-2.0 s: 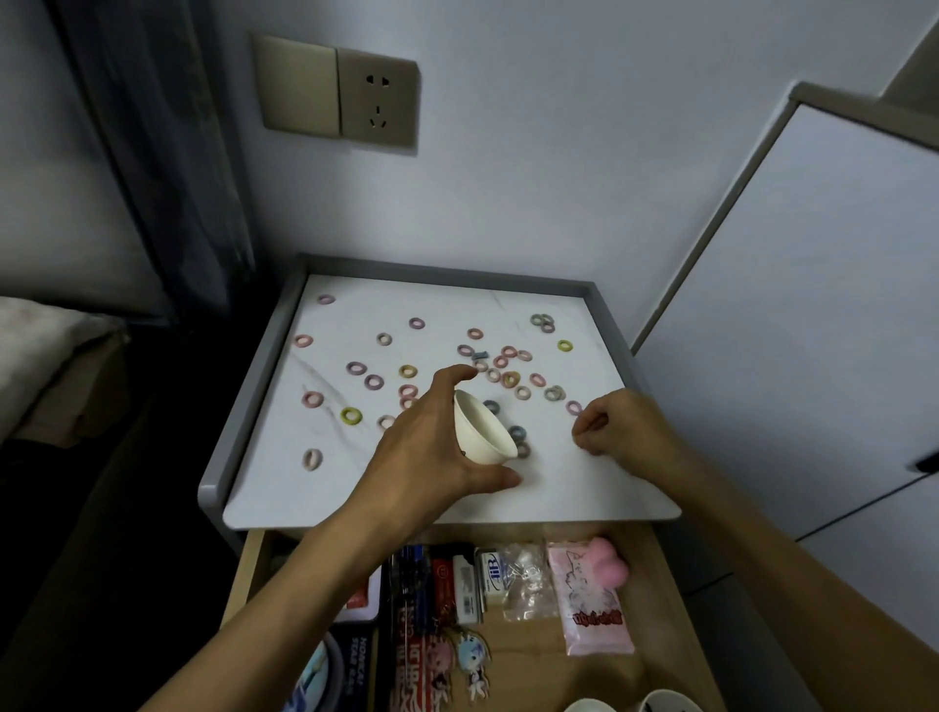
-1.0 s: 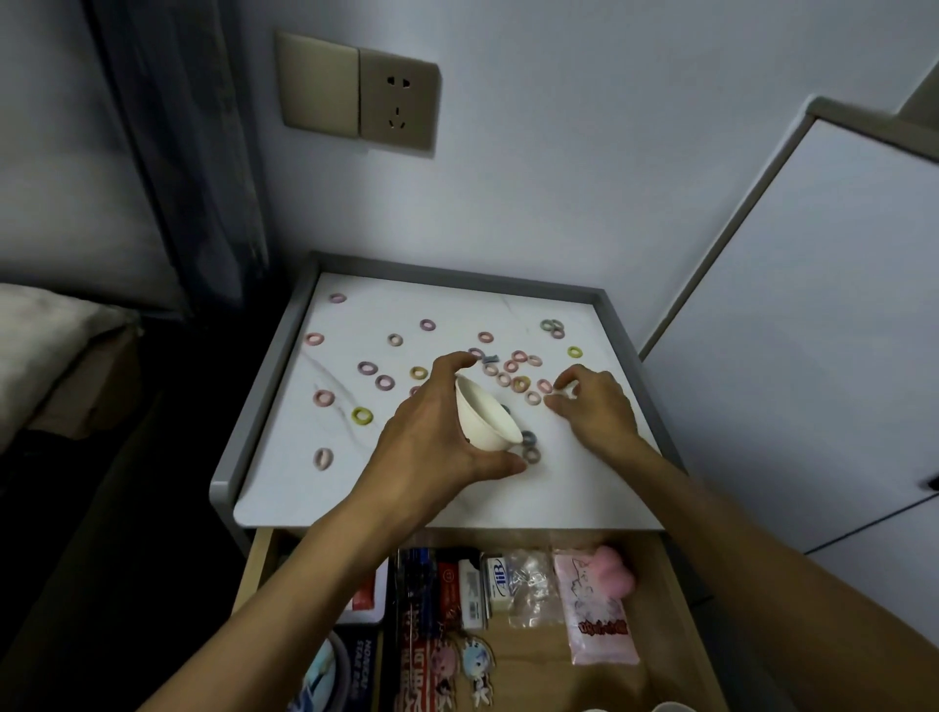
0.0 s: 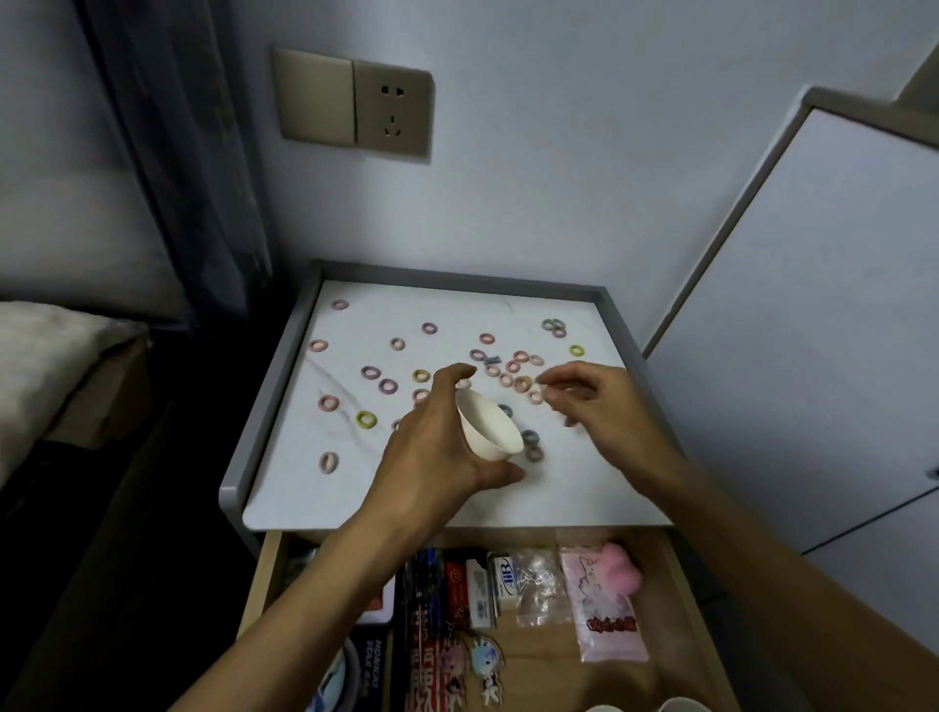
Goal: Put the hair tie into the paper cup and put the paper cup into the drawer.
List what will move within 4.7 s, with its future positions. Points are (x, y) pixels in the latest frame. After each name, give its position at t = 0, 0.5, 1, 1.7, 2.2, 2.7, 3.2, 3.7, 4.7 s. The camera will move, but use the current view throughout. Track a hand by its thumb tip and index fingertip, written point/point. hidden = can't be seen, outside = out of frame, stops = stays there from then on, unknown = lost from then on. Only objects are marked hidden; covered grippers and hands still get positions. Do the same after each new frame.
white paper cup: (487, 426) (451, 398) (453, 403) (434, 389) (421, 385) (446, 392) (425, 376) (429, 377) (416, 379)
bunch of gray-green hair ties: (553, 326) (553, 326) (557, 323) (560, 320) (541, 334) (450, 373) hidden hidden hidden
left hand: (524, 470)/(474, 358) (494, 442)/(436, 333) (501, 445)/(433, 329) (479, 424)/(405, 323) (467, 418)/(394, 314) (490, 428)/(420, 319) (473, 411)/(398, 305) (479, 411)/(408, 307) (462, 416)/(386, 310)
right hand: (542, 393)/(538, 378) (519, 391)/(518, 384) (473, 374)/(464, 363) (543, 322)/(556, 315) (538, 339)/(534, 339) (449, 380)/(424, 361) (518, 351)/(527, 347) (524, 367)/(517, 367) (490, 346)/(474, 338)

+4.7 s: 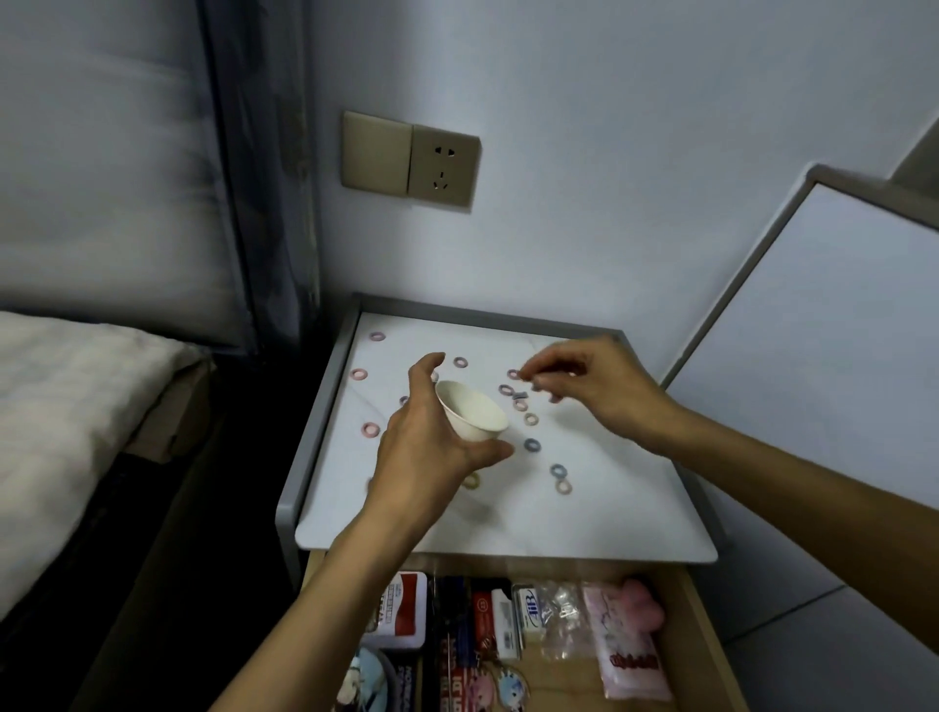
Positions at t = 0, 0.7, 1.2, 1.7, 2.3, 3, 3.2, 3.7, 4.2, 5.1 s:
white paper cup: (471, 413) (466, 417) (475, 426) (445, 400) (452, 403) (452, 400) (428, 390) (419, 386) (419, 393) (402, 387)
pink hair tie: (514, 373) (514, 373) (514, 373) (514, 373) (514, 373) (512, 370) (512, 369) (493, 418) hidden hidden
blue hair tie: (558, 471) (536, 446) (486, 407) hidden hidden hidden hidden hidden hidden hidden
beige hair tie: (563, 486) (538, 449) hidden hidden hidden hidden hidden hidden hidden hidden
blue hair tie: (533, 445) (530, 451) (486, 407) hidden hidden hidden hidden hidden hidden hidden
left hand: (513, 449)/(446, 349) (508, 452)/(441, 354) (513, 462)/(454, 364) (488, 437)/(418, 340) (493, 437)/(425, 342) (494, 435)/(424, 337) (473, 424)/(402, 329) (464, 416)/(392, 325) (464, 423)/(389, 334) (447, 412)/(368, 328)
right hand: (535, 385)/(521, 377) (530, 463)/(521, 454) (491, 415)/(477, 406) (529, 428)/(512, 383) (526, 419)/(519, 421) (472, 354)/(456, 351) (510, 367)/(507, 357) (488, 431)/(487, 422) (499, 445)/(495, 441) (439, 328)/(430, 325)

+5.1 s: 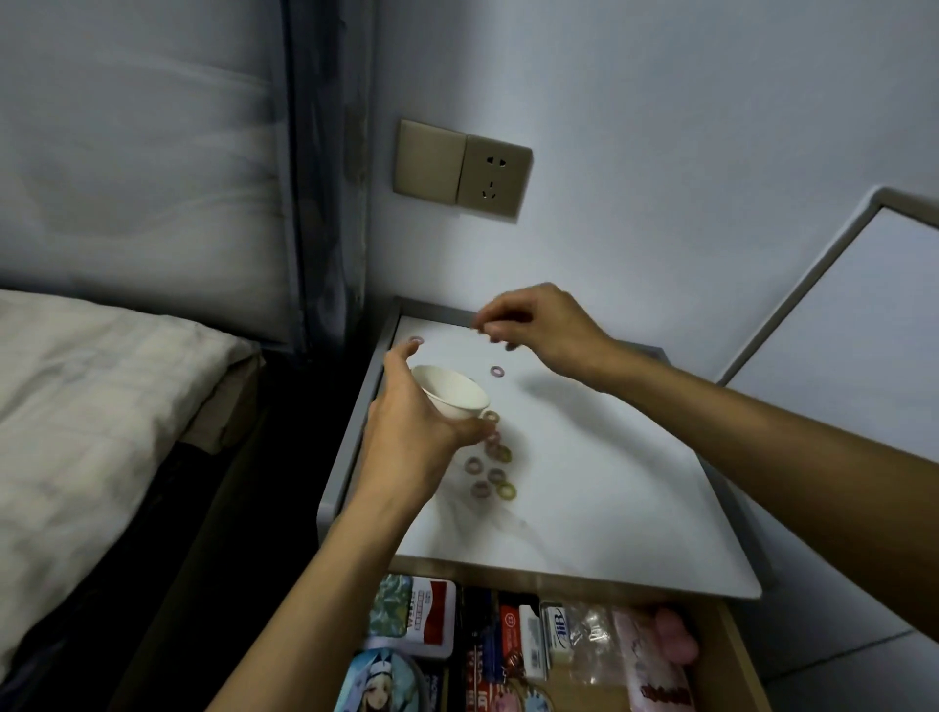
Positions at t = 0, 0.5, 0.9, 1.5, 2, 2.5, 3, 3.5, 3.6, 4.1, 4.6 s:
white paper cup: (449, 395) (399, 381) (404, 384) (452, 414) (416, 395) (410, 404) (371, 384) (315, 361) (319, 365) (333, 373) (348, 383)
mauve hair tie: (415, 339) (415, 339) (415, 339) (415, 339) (415, 339) (415, 339) (415, 339) (400, 361) hidden hidden hidden
pink hair tie: (396, 377) (396, 377) (396, 377) (396, 377) (396, 377) (396, 377) (396, 377) (396, 377) (396, 384) (436, 390) (436, 406)
mauve hair tie: (497, 371) (467, 377) (495, 406) hidden hidden hidden hidden hidden hidden hidden hidden
beige hair tie: hidden (465, 382) (493, 411) hidden hidden hidden hidden hidden hidden hidden hidden
pink hair tie: (493, 437) (493, 437) (493, 437) (493, 437) (493, 437) (466, 372) hidden hidden hidden hidden hidden
left hand: (493, 423)/(418, 335) (446, 405)/(367, 325) (455, 410)/(374, 328) (497, 440)/(428, 348) (462, 424)/(385, 336) (454, 437)/(380, 342) (421, 412)/(341, 325) (366, 383)/(279, 307) (372, 387)/(287, 311) (384, 393)/(301, 317) (398, 408)/(318, 323)
right hand: (484, 338)/(476, 334) (467, 392)/(464, 388) (494, 423)/(491, 414) (451, 417)/(427, 396) (482, 446)/(494, 433) (465, 378)/(469, 379) (428, 339)/(426, 332) (390, 378)/(393, 362) (395, 382)/(391, 377) (434, 372)/(426, 379) (442, 397)/(443, 401)

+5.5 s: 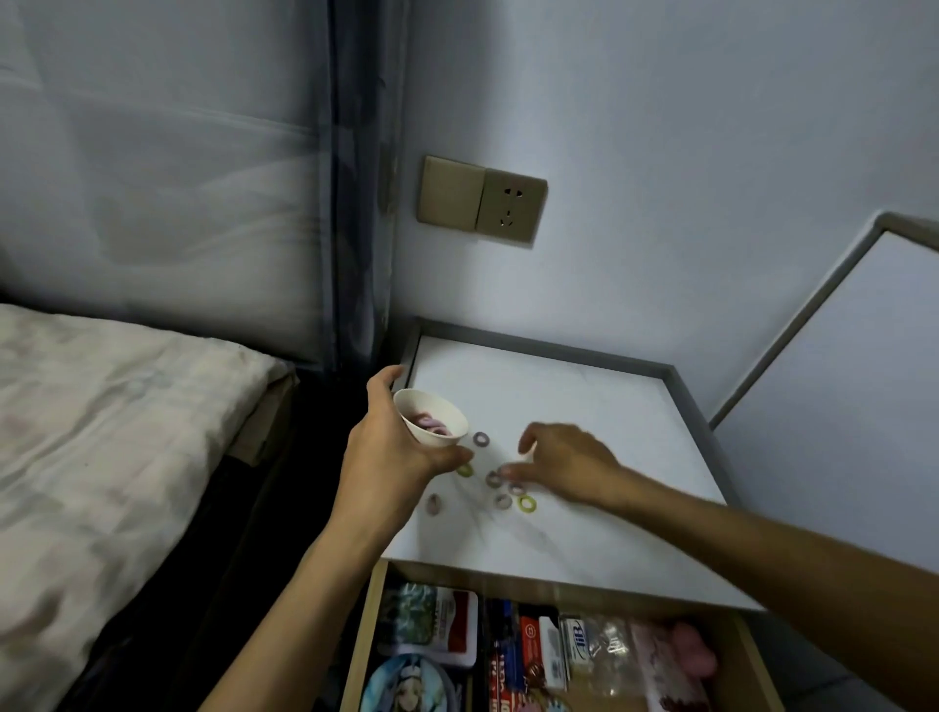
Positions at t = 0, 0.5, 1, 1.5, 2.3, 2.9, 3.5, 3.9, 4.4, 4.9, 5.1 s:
white paper cup: (430, 418) (424, 419) (421, 417) (394, 402) (377, 396) (432, 419) (357, 390) (370, 391) (448, 425) (527, 447) (549, 454)
pink hair tie: (429, 448) (429, 448) (429, 448) (429, 448) (429, 448) (429, 448) (429, 448) (442, 439) (492, 378) (525, 426) hidden
yellow-green hair tie: (464, 468) (464, 468) (464, 468) (464, 468) (453, 482) (447, 377) (373, 393) (388, 395) (462, 428) (540, 449) (562, 458)
purple hair tie: (481, 439) (481, 439) (481, 439) (481, 439) (481, 439) (481, 439) (460, 436) (446, 435) hidden hidden hidden
yellow-green hair tie: (527, 502) (522, 514) (460, 414) (410, 404) (394, 400) (446, 423) hidden hidden hidden hidden hidden
dusty pink hair tie: (503, 501) (512, 499) (450, 394) hidden hidden hidden hidden hidden hidden hidden hidden
dusty pink hair tie: (494, 479) (494, 479) (494, 479) (494, 479) (460, 482) hidden hidden hidden hidden hidden hidden
left hand: (474, 454)/(406, 360) (467, 448)/(399, 358) (464, 450)/(397, 354) (441, 434)/(370, 342) (429, 424)/(355, 341) (480, 451)/(413, 358) (409, 416)/(331, 341) (423, 418)/(346, 342) (492, 466)/(431, 363) (565, 500)/(512, 383) (587, 512)/(540, 395)
right hand: (499, 467)/(523, 455) (520, 500)/(515, 497) (450, 400)/(444, 390) (462, 376)/(449, 375) (448, 493)/(450, 484) (448, 395)/(441, 390) (449, 434)/(472, 423) (442, 447)/(442, 448) (494, 385)/(491, 383) (534, 423)/(525, 415) (571, 428)/(568, 431)

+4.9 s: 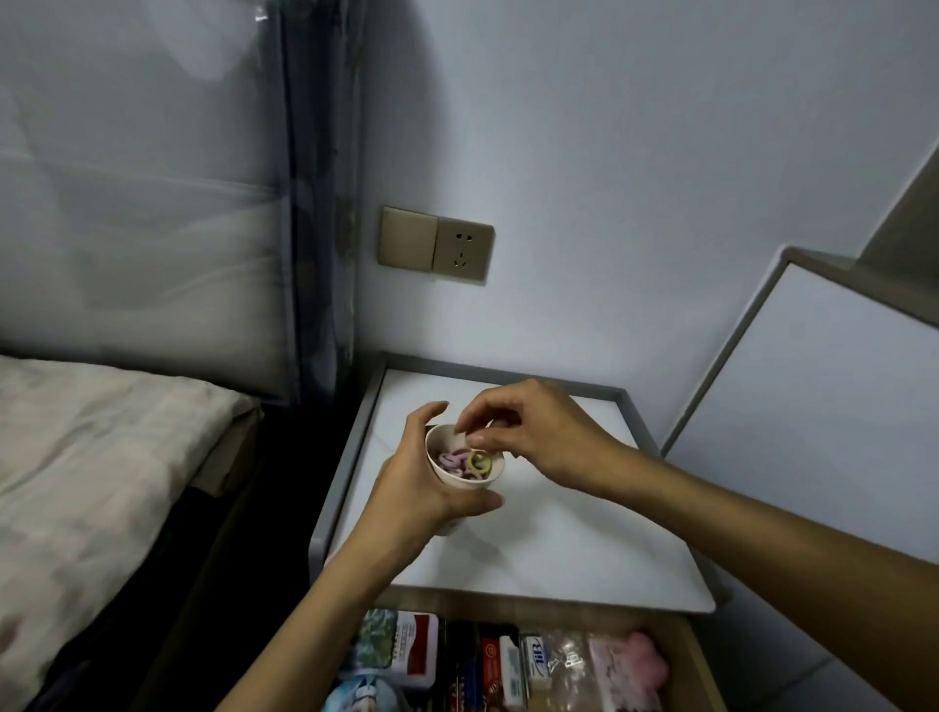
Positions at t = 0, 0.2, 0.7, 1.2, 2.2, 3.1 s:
white paper cup: (464, 460) (482, 464) (552, 582) outside outside hidden
wooden drawer with gray front: (514, 671) (514, 671) (514, 671) (514, 671) outside (505, 607)
yellow-green hair tie: (478, 462) (498, 469) (572, 573) outside outside hidden
left hand: (502, 507)/(455, 404) (520, 517)/(479, 414) (539, 530)/(518, 507) (536, 709)/outside outside/(535, 705) (508, 591)/(503, 570)
right hand: (472, 438)/(464, 431) (507, 443)/(505, 446) (574, 542)/(560, 553) outside outside (568, 618)/(559, 529)

